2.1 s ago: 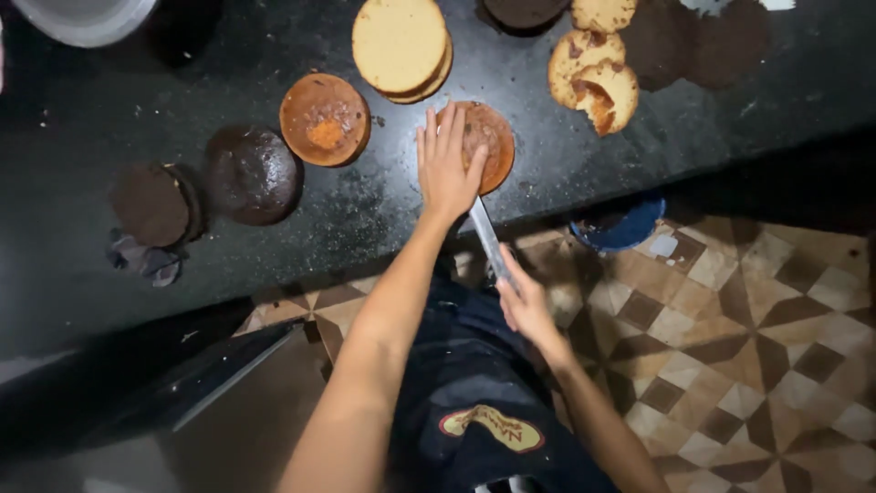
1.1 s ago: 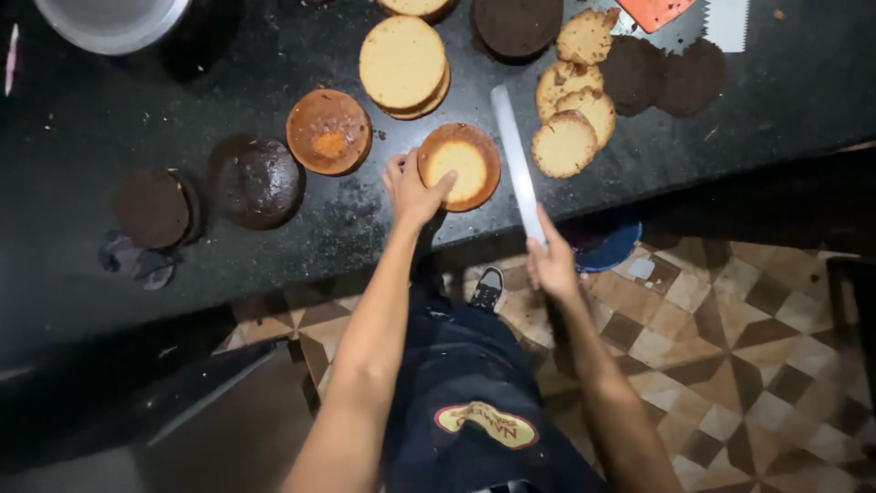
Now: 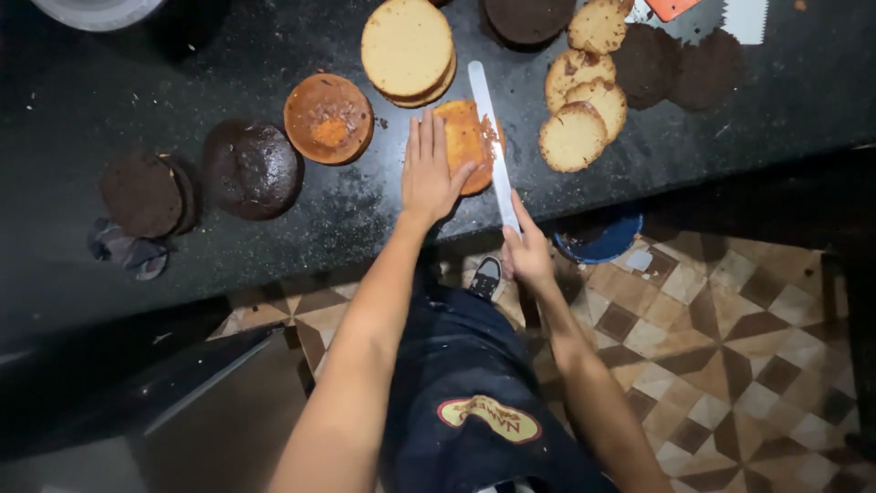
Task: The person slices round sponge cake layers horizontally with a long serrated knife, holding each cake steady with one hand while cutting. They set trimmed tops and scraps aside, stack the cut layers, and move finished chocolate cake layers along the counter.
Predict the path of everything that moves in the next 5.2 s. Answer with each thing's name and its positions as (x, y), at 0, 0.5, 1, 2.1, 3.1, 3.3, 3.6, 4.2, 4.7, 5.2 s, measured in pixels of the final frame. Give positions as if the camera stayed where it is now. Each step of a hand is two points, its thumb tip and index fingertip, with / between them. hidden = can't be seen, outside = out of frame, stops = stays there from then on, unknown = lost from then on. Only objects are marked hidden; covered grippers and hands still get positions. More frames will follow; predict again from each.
long serrated knife: (497, 162) (477, 207) (555, 131) (519, 168) (496, 182) (491, 202) (507, 151) (519, 154) (491, 170) (506, 162)
round golden sponge cake: (458, 147) (458, 147) (459, 136) (472, 154) (470, 165) (473, 164) (471, 159) (482, 146) (475, 146) (475, 153)
left hand: (474, 164)/(435, 114) (474, 166)/(436, 118) (428, 155)/(404, 139) (474, 163)/(468, 117) (480, 158)/(459, 117) (480, 153)/(459, 114) (471, 165)/(425, 134) (482, 156)/(441, 115) (479, 143)/(458, 106) (476, 158)/(432, 122)
right hand: (506, 230)/(514, 193) (490, 255)/(496, 219) (540, 205)/(554, 168) (520, 238)/(531, 204) (503, 250)/(509, 218) (492, 271)/(502, 237) (512, 226)/(519, 192) (527, 226)/(535, 192) (500, 234)/(507, 202) (515, 231)/(522, 197)

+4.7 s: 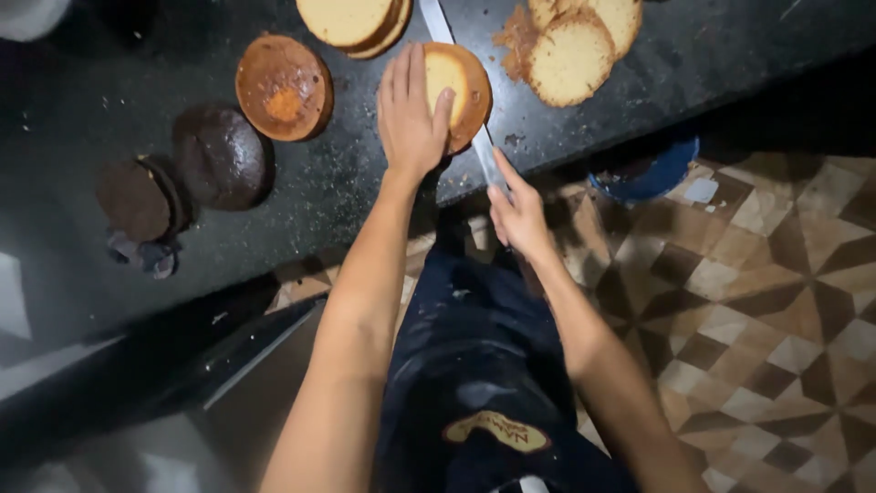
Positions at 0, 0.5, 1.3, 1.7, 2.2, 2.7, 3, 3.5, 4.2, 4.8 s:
long serrated knife: (472, 116) (487, 105) (457, 229) (476, 240) (480, 124) (482, 154) (470, 134) (475, 154) (473, 141) (480, 139)
round golden sponge cake: (441, 97) (441, 107) (450, 104) (425, 134) (425, 134) (424, 141) (423, 139) (419, 152) (424, 152) (430, 144)
brown-rimmed sponge layer: hidden hidden hidden (308, 171) (307, 193) stops
left hand: (448, 90)/(415, 46) (446, 110)/(388, 74) (452, 93)/(380, 60) (303, 193)/(273, 197) (432, 133)/(396, 78) (437, 120)/(403, 75) (436, 121)/(404, 78) (415, 140)/(359, 113) (436, 146)/(389, 112) (447, 136)/(402, 92)
right hand: (491, 191)/(496, 151) (506, 187)/(512, 145) (499, 284)/(492, 250) (524, 303)/(514, 269) (498, 218)/(505, 175) (495, 249)/(501, 206) (484, 227)/(490, 186) (501, 236)/(502, 195) (501, 224)/(501, 180) (505, 223)/(508, 180)

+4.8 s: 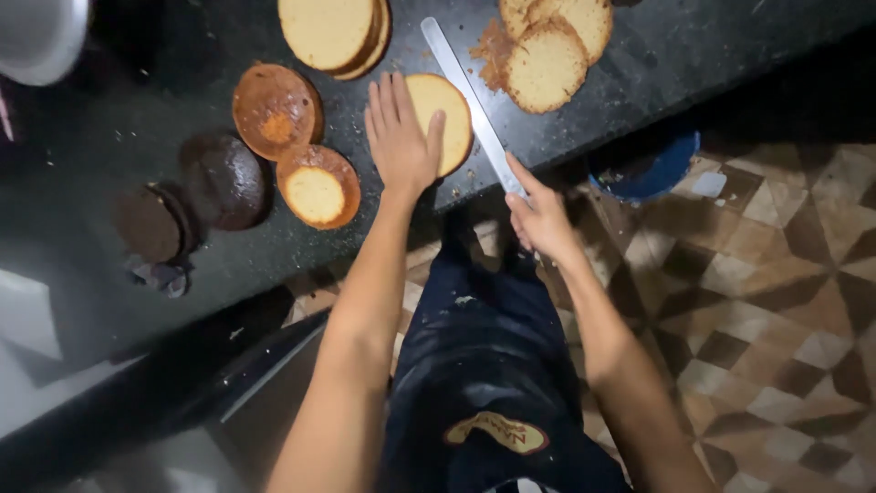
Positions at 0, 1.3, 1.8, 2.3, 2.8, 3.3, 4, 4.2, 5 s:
long serrated knife: (478, 116) (452, 207) (463, 154) (468, 126) (460, 110) (474, 84) (458, 116) (486, 144) (474, 92)
round golden sponge cake: (428, 126) (444, 111) (385, 97) (345, 86) (416, 103) (390, 89) outside stops
round golden sponge cake: (276, 111) (276, 111) (276, 111) (276, 111) (276, 111) (276, 111) (288, 105) (383, 120) (436, 81)
brown-rimmed sponge layer: (318, 186) (318, 186) (316, 153) hidden hidden hidden hidden hidden hidden
left hand: (443, 115)/(395, 76) (429, 117)/(401, 84) (327, 170)/(280, 144) (285, 123)/(278, 100) (366, 85)/(336, 50) (311, 88)/(308, 57) (232, 88)/(203, 70) (318, 143)/(317, 145) (448, 92)/(395, 36)
right hand: (509, 200)/(509, 156) (489, 255)/(480, 221) (477, 235)/(491, 191) (450, 214)/(482, 178) (454, 195)/(475, 159) (470, 183)/(487, 144) (451, 204)/(471, 165) (466, 225)/(496, 193) (492, 185)/(501, 143)

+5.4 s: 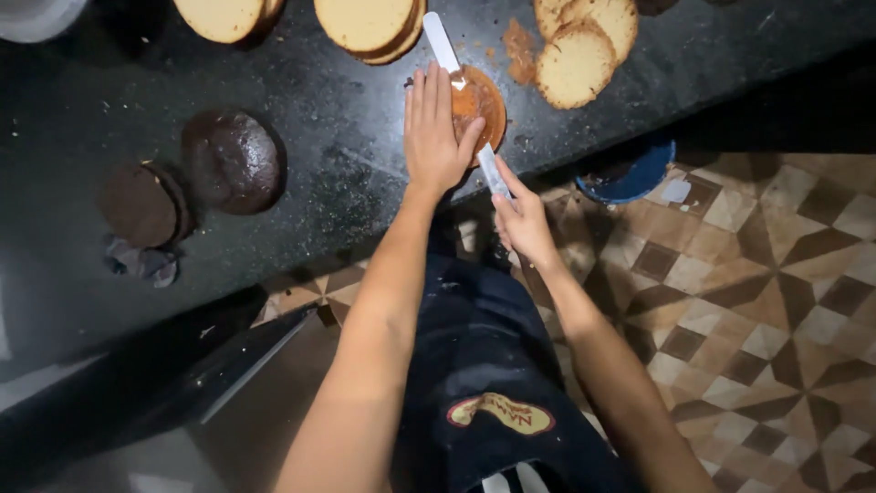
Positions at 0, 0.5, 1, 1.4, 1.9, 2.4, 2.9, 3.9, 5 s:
long serrated knife: (474, 120) (470, 197) (505, 133) (483, 121) (469, 106) (469, 169) (477, 211) (478, 121) (435, 246)
round golden sponge cake: (458, 115) (458, 115) (446, 125) (438, 144) (431, 129) (433, 134) (440, 131) (442, 118) (437, 123)
left hand: (481, 120)/(440, 68) (476, 116)/(438, 69) (449, 109)/(431, 68) (453, 135)/(424, 88) (446, 130)/(390, 102) (446, 126)/(396, 94) (450, 125)/(420, 79) (443, 109)/(407, 63) (426, 114)/(396, 99)
right hand: (495, 204)/(499, 165) (493, 244)/(490, 206) (520, 216)/(527, 176) (498, 208)/(504, 170) (487, 188)/(491, 150) (486, 245)/(491, 210) (487, 282)/(493, 244) (498, 204)/(501, 162) (484, 311)/(477, 278)

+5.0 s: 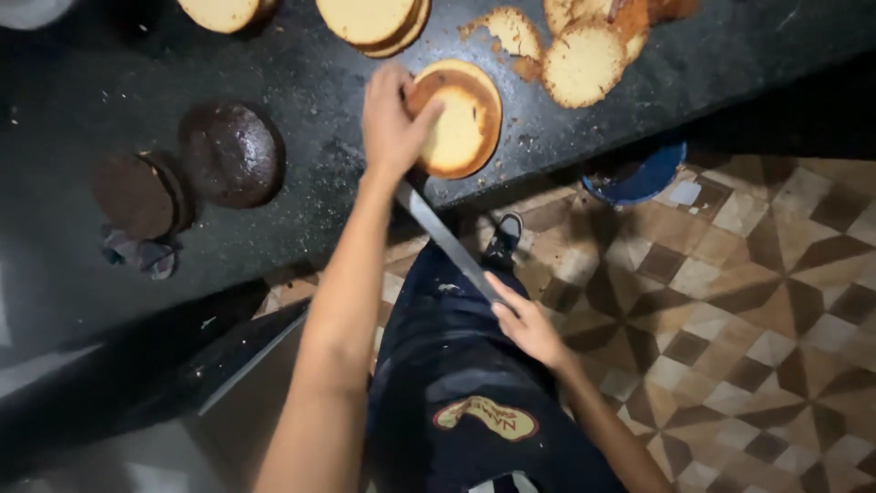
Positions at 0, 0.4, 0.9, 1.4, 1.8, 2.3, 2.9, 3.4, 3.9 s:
long serrated knife: (446, 241) (513, 143) (485, 114) (475, 125) (485, 119) (485, 188) (483, 191) (433, 154) (460, 211)
round golden sponge cake: (454, 114) (454, 114) (444, 138) (442, 128) (446, 131) (442, 130) stops
brown-rimmed sponge layer: (452, 125) (308, 120) stops
left hand: (439, 106)/(409, 91) (375, 122)/(344, 95) (454, 118)/(416, 74) (452, 109)/(421, 65) (449, 115)/(395, 82) (437, 109)/(406, 76) (443, 116)/(417, 72) (441, 109)/(413, 66) (442, 102)/(428, 90)
right hand: (495, 309)/(489, 275) (525, 230)/(534, 191) (500, 206)/(507, 163) (489, 213)/(496, 174) (509, 207)/(510, 166) (502, 262)/(508, 225) (500, 250)/(501, 214) (471, 227)/(465, 190) (479, 250)/(475, 214)

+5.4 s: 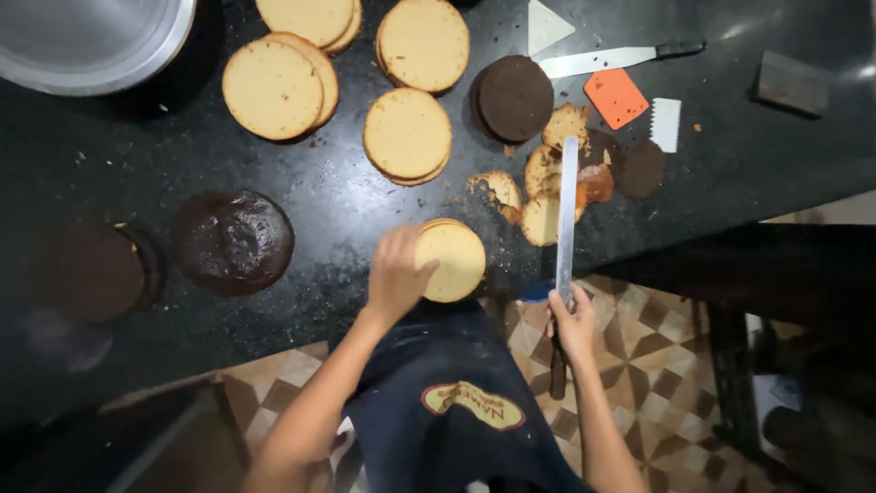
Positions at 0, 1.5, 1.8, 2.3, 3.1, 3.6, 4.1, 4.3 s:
long serrated knife: (565, 244) (469, 247) (492, 265) (534, 271) (513, 273) (432, 247) (427, 239) (429, 253)
round golden sponge cake: (449, 260) (256, 166) (256, 166) (278, 150) (383, 227) stops
glossy round chocolate cake: (233, 241) (201, 239) (246, 255) (253, 258) stops
left hand: (438, 270)/(434, 250) (182, 246)/(136, 237) (218, 266)/(195, 244) (255, 148)/(210, 136) (397, 264)/(390, 235) (386, 236)/(356, 201) (403, 236)/(367, 198) (403, 236)/(368, 197)
right hand: (553, 293)/(552, 290) (459, 318)/(465, 312) (477, 331)/(483, 326) (523, 331)/(525, 324) (522, 338)/(524, 324) (454, 305)/(455, 275) (451, 297)/(452, 268) (456, 312)/(455, 282)

